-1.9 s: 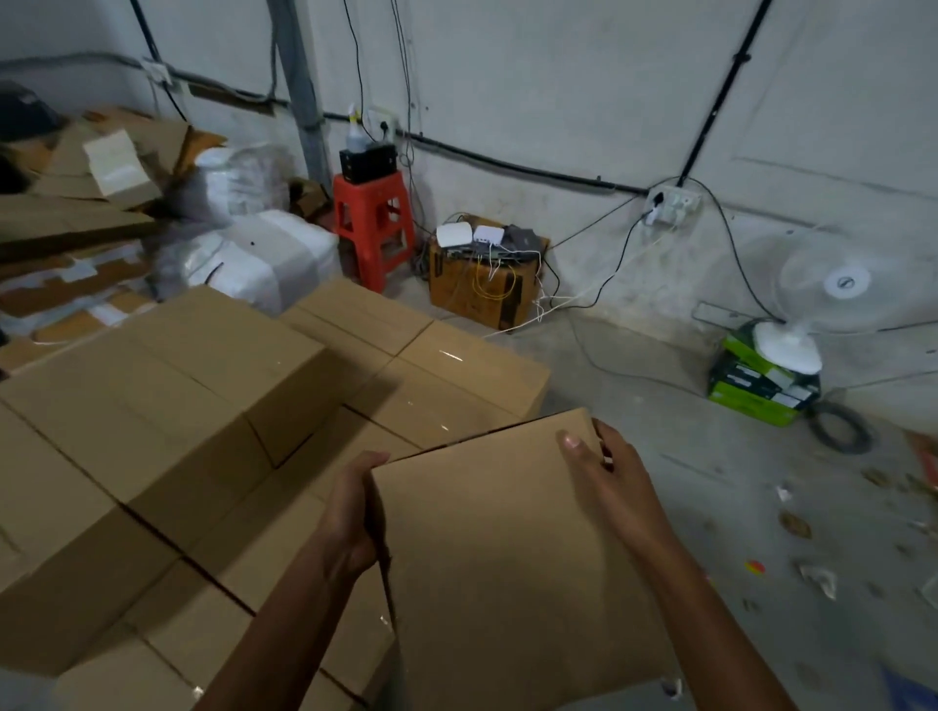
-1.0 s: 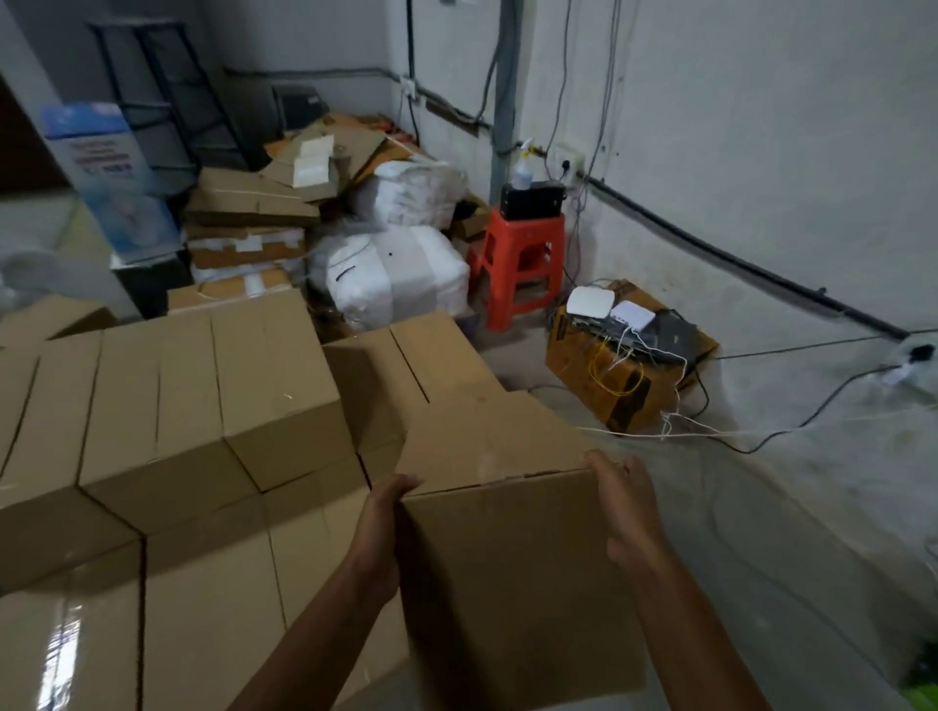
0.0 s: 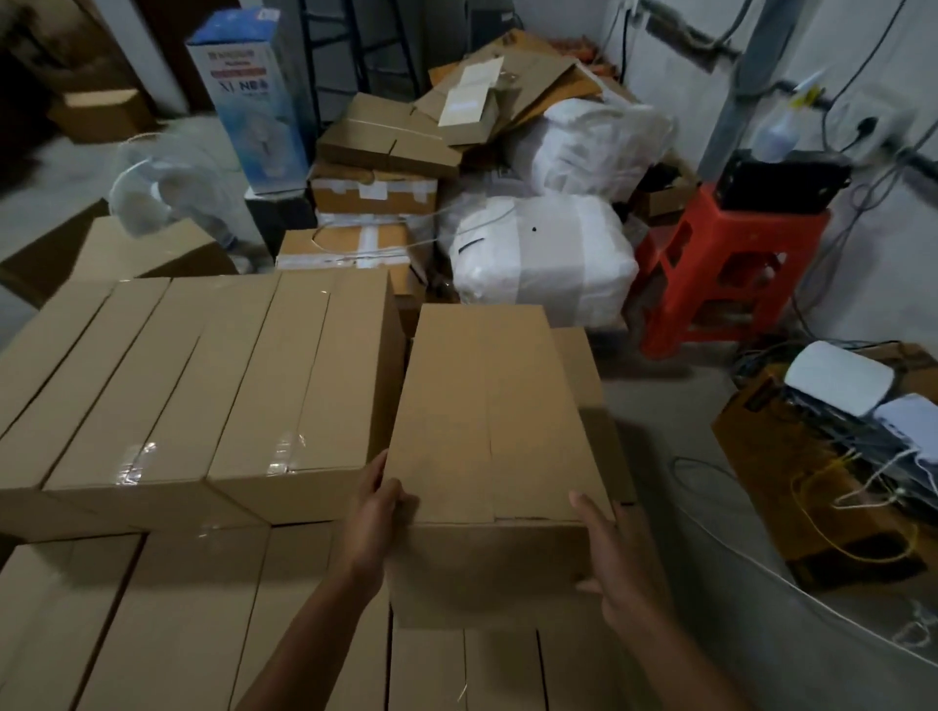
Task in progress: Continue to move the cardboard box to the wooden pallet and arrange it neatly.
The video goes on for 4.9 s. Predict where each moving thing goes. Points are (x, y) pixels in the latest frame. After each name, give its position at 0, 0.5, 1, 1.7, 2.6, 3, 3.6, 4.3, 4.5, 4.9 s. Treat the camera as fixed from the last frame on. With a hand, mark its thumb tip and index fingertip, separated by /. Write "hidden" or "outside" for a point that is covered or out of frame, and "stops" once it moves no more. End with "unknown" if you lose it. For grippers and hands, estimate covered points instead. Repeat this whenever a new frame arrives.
brown cardboard box: (491, 454) (450, 418) (460, 389) (463, 363) (466, 365) (459, 364) (451, 359) stops
left hand: (403, 485)/(401, 451) (377, 461)/(373, 441) (370, 450)/(365, 420) (385, 470)/(375, 424) (384, 464)/(375, 430) (385, 467)/(376, 431) (371, 419)/(360, 371) outside unknown
right hand: (572, 488)/(595, 481) (521, 510)/(542, 477) (467, 501)/(478, 440) (457, 469)/(470, 411) (466, 470)/(475, 431) (472, 467)/(471, 431) (432, 422)/(464, 368) outside unknown

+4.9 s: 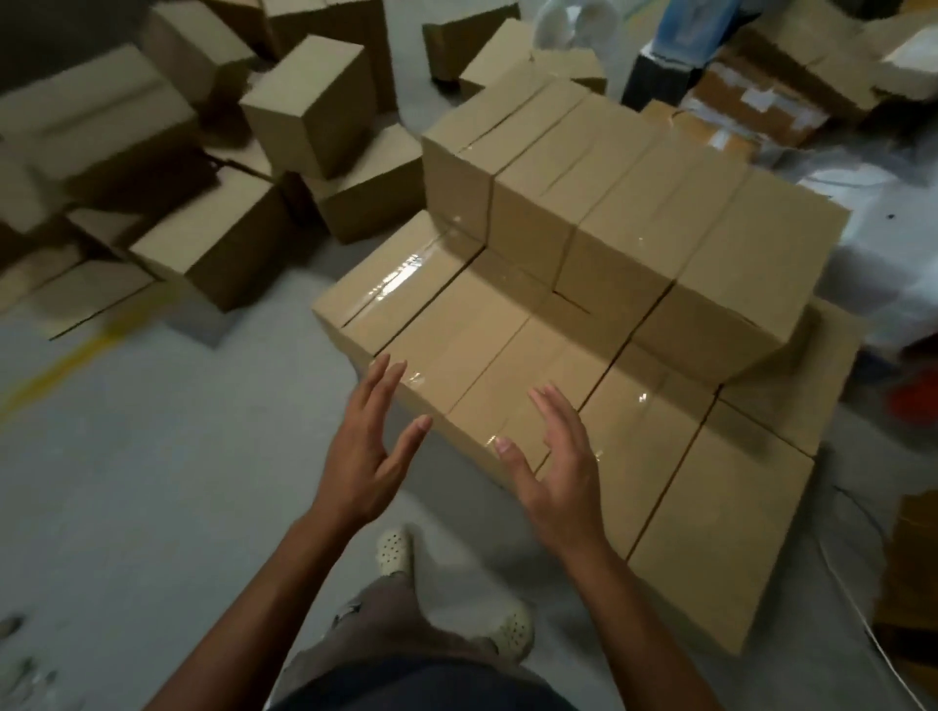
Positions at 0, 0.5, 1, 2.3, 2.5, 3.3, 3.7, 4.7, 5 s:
brown cardboard box: (213, 235) (213, 235) (213, 235) (213, 235) (213, 235) (224, 230) (207, 222) (188, 231) (180, 232)
left hand: (425, 414)/(400, 356) (68, 373)/(58, 339) outside outside (10, 102)/(24, 115) (139, 217)/(147, 229) (122, 208)/(130, 218) (140, 160)/(142, 173) (115, 194)/(113, 216)
right hand: (500, 438)/(527, 382) (123, 357)/(159, 307) outside/(27, 197) (57, 87)/(85, 93) (102, 118)/(129, 128) (180, 252)/(200, 267) (166, 236)/(176, 242) (183, 174)/(209, 170) (181, 178)/(206, 170)

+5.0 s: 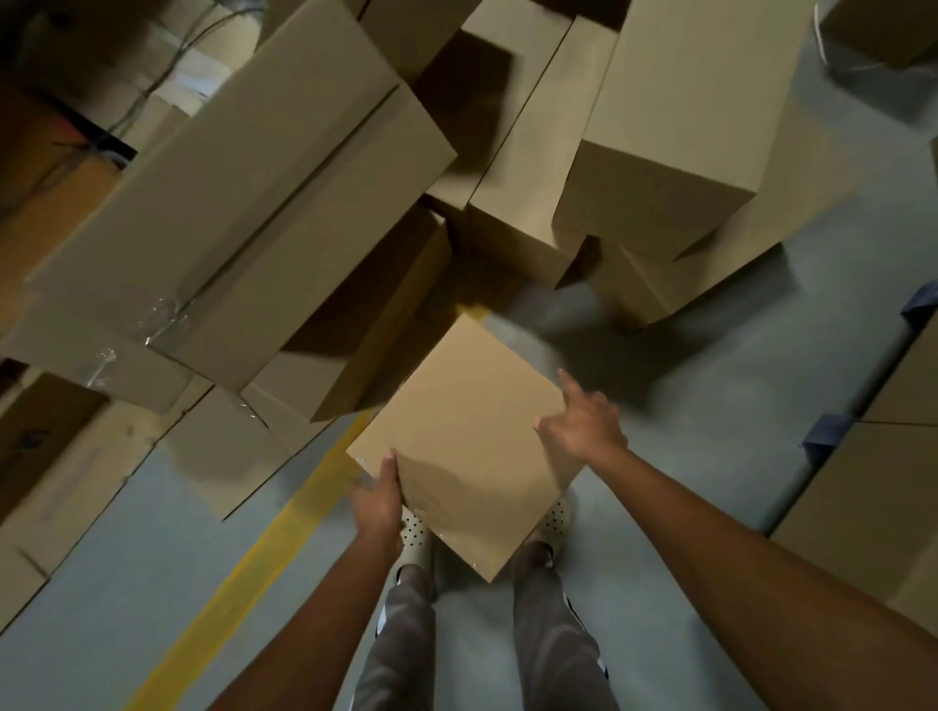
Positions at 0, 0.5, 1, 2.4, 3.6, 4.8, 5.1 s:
brown cardboard box: (469, 443) (493, 433) (516, 613) hidden hidden hidden hidden
left hand: (394, 454)/(382, 477) (342, 417)/(360, 424) (93, 493)/(252, 595) unknown
right hand: (538, 417)/(564, 368) (566, 401)/(592, 394) outside/(838, 682) unknown

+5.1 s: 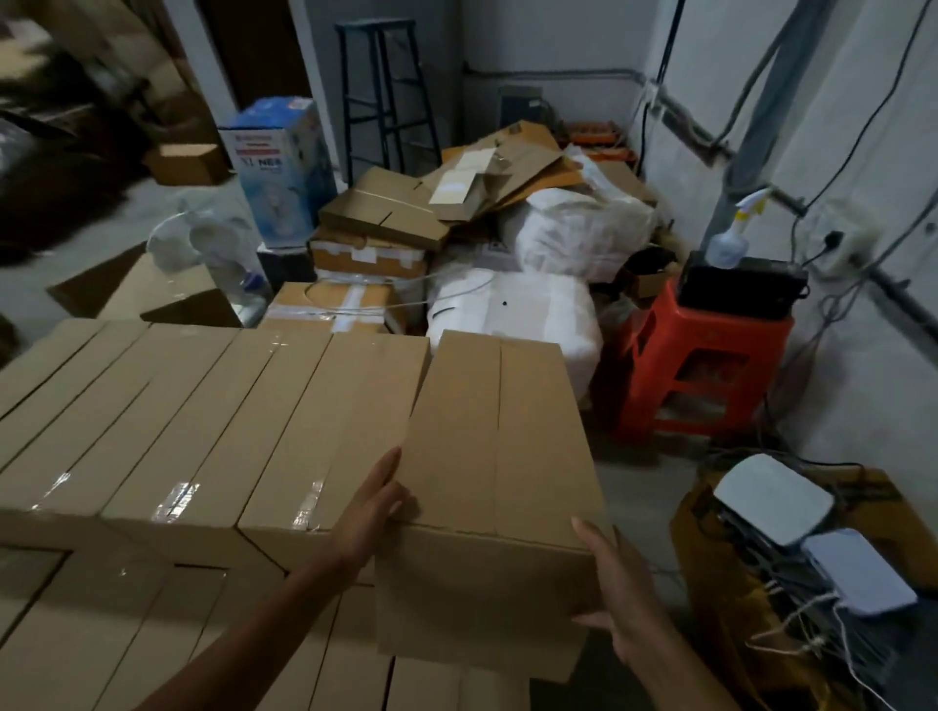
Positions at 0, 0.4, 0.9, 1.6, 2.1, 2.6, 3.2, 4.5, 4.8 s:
brown cardboard box: (495, 491) (479, 455) (477, 447) (481, 444) (480, 442) (477, 447) (462, 446) stops
left hand: (415, 488)/(405, 445) (413, 509)/(402, 470) (417, 553)/(404, 498) (418, 547)/(402, 499) (418, 545)/(403, 498) (416, 549)/(404, 496) (267, 603)/(244, 490) unknown
right hand: (577, 518)/(594, 520) (517, 526)/(528, 513) (508, 534)/(536, 503) (466, 553)/(501, 505) (477, 564)/(496, 501) (472, 564)/(492, 500) (387, 644)/(491, 532) unknown

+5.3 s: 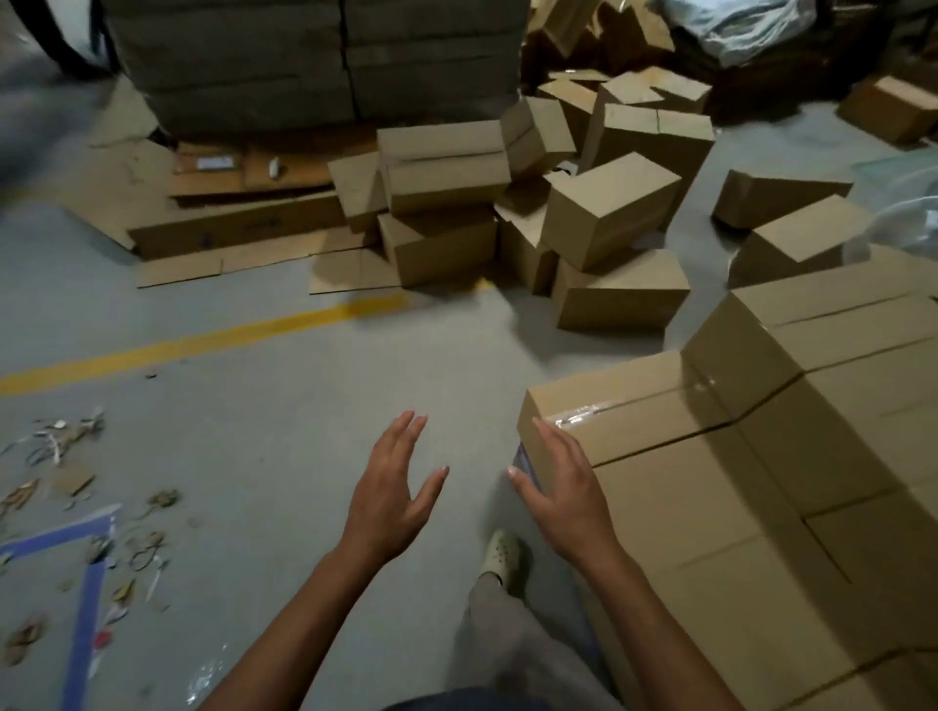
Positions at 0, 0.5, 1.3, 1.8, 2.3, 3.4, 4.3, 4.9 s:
brown cardboard box: (444, 164) (444, 164) (444, 164) (444, 164) (443, 160) (448, 170) (471, 140) (464, 157)
left hand: (443, 466)/(423, 418) (442, 255)/(421, 231) (387, 96)/(375, 83) (410, 68)/(401, 61) (419, 84)/(415, 83) (405, 80)/(407, 99) (438, 10)/(452, 19) outside/(466, 9)
right hand: (509, 466)/(537, 418) (495, 252)/(511, 224) (434, 110)/(446, 94) (452, 81)/(463, 75) (451, 121)/(465, 126) (435, 133)/(438, 151) (461, 35)/(487, 38) (406, 4)/(434, 35)

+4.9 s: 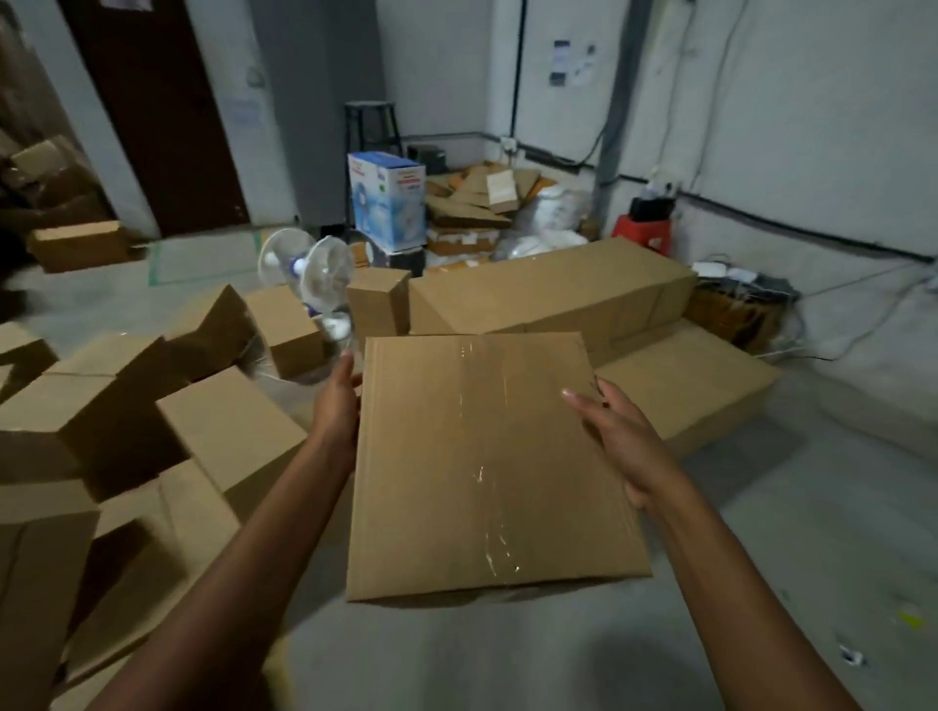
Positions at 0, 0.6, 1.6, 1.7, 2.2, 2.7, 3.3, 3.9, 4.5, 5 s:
brown cardboard box: (491, 466) (579, 450) (626, 397) (616, 393) (576, 381) (565, 407) (552, 393) stops
left hand: (354, 349)/(389, 372) (518, 308)/(536, 330) (597, 354)/(599, 366) (590, 354)/(593, 366) (573, 380)/(558, 385) (559, 420)/(568, 426) (543, 401)/(546, 417) (535, 397)/(538, 412) (573, 333)/(543, 344) (651, 337)/(604, 332)
right hand: (559, 384)/(568, 372) (653, 342)/(658, 353) (692, 333)/(682, 349) (680, 336)/(669, 351) (642, 369)/(638, 370) (637, 422)/(634, 427) (613, 400)/(617, 409) (598, 400)/(605, 411) (612, 338)/(609, 330) (685, 314)/(657, 302)

